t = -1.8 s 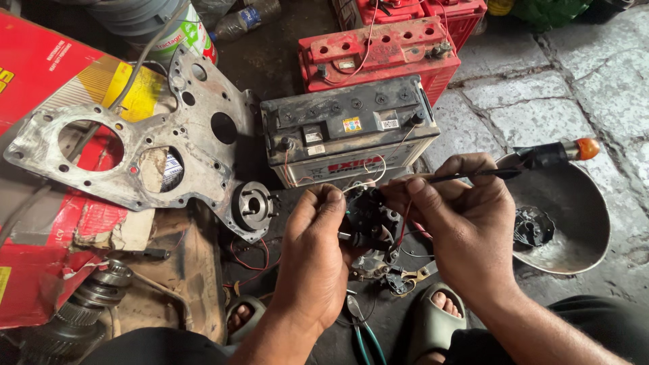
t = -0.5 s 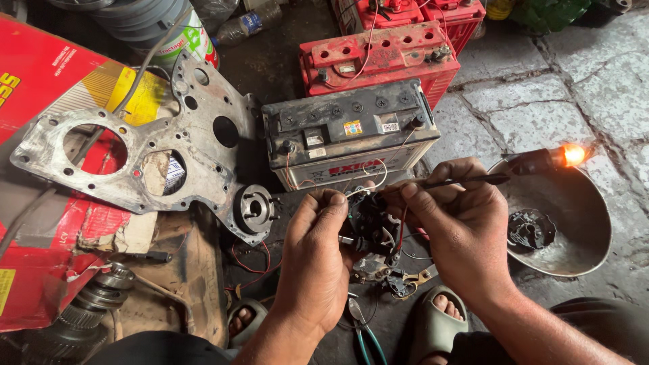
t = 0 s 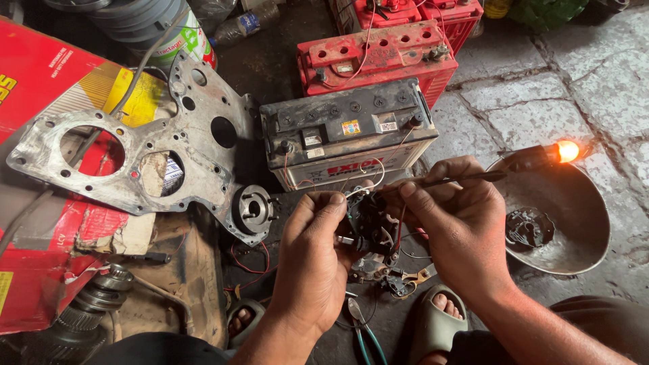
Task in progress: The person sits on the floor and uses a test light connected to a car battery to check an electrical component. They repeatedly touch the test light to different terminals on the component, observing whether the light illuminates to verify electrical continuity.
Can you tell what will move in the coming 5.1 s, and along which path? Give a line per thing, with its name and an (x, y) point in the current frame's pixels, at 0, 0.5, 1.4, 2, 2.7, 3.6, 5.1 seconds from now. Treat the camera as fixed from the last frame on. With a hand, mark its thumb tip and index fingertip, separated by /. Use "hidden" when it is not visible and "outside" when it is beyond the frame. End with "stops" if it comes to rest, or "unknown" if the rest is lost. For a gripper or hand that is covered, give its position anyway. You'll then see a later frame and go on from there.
test light with amber bulb and black taped lead: (510, 163) (509, 163) (491, 217) (498, 240) (464, 308) (507, 196) (494, 247)
black alternator regulator with white wire: (367, 221) (366, 221) (341, 218) (341, 219) (336, 215) (349, 214) (346, 214)
left hand: (338, 196)/(350, 191) (337, 197)/(350, 194) (320, 196)/(329, 193) (320, 191)/(332, 189) (314, 195)/(322, 194) (321, 189)/(335, 183) (317, 186)/(327, 179)
right hand: (411, 185)/(432, 179) (413, 185)/(429, 175) (382, 234)/(400, 224) (381, 237)/(398, 227) (355, 258)/(372, 254) (398, 222)/(409, 214) (386, 236)/(394, 229)

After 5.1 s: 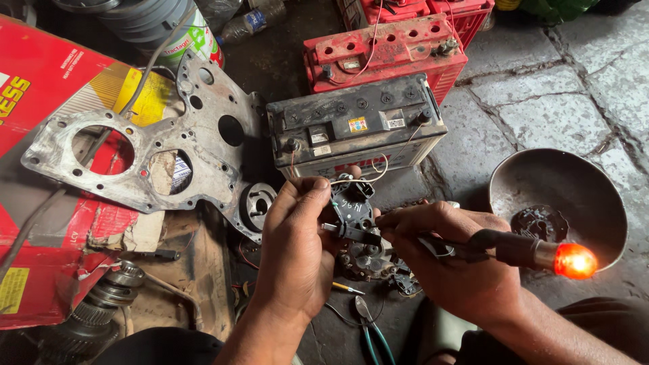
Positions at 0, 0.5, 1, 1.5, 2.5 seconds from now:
test light with amber bulb and black taped lead: (504, 246) (502, 246) (506, 237) (501, 236) (554, 243)
black alternator regulator with white wire: (352, 213) (356, 213) (356, 212) (353, 211) (377, 226)
left hand: (322, 185)/(333, 177) (330, 184)/(341, 180) (327, 182)/(338, 175) (326, 185)/(335, 180) (355, 194)/(363, 197)
right hand: (392, 235)/(400, 228) (395, 232)/(399, 225) (398, 226)/(406, 224) (391, 234)/(402, 227) (426, 212)/(432, 208)

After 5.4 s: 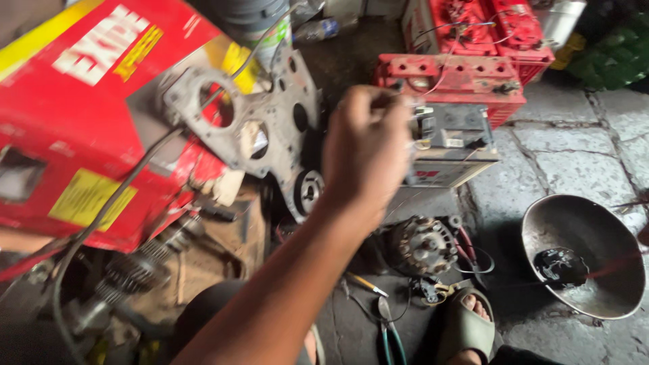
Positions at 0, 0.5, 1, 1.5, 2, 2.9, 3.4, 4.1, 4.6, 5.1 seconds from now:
test light with amber bulb and black taped lead: hidden outside outside outside outside outside outside outside outside (644, 128)
black alternator regulator with white wire: (420, 126) (386, 125) (434, 158) (472, 148) (485, 136) (492, 145) (493, 148) (490, 149) stops
left hand: (402, 96)/(394, 102) (369, 91)/(371, 91) (416, 124)/(422, 125) (452, 115)/(458, 116) (465, 114)/(472, 118) (478, 119)/(486, 122) (479, 123)/(487, 125) (476, 125)/(482, 128) stops

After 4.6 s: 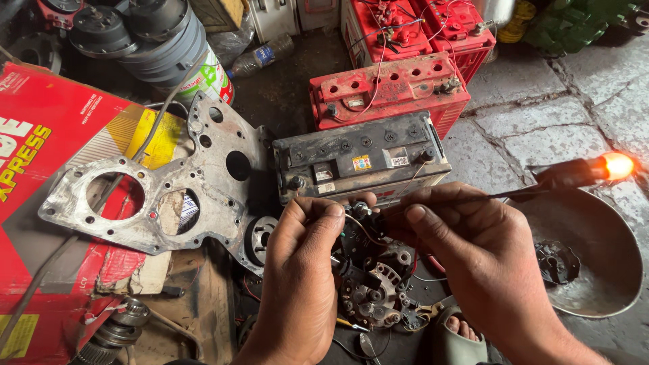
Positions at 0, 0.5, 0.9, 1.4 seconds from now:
test light with amber bulb and black taped lead: (555, 178) (532, 174) (539, 174) (555, 167)

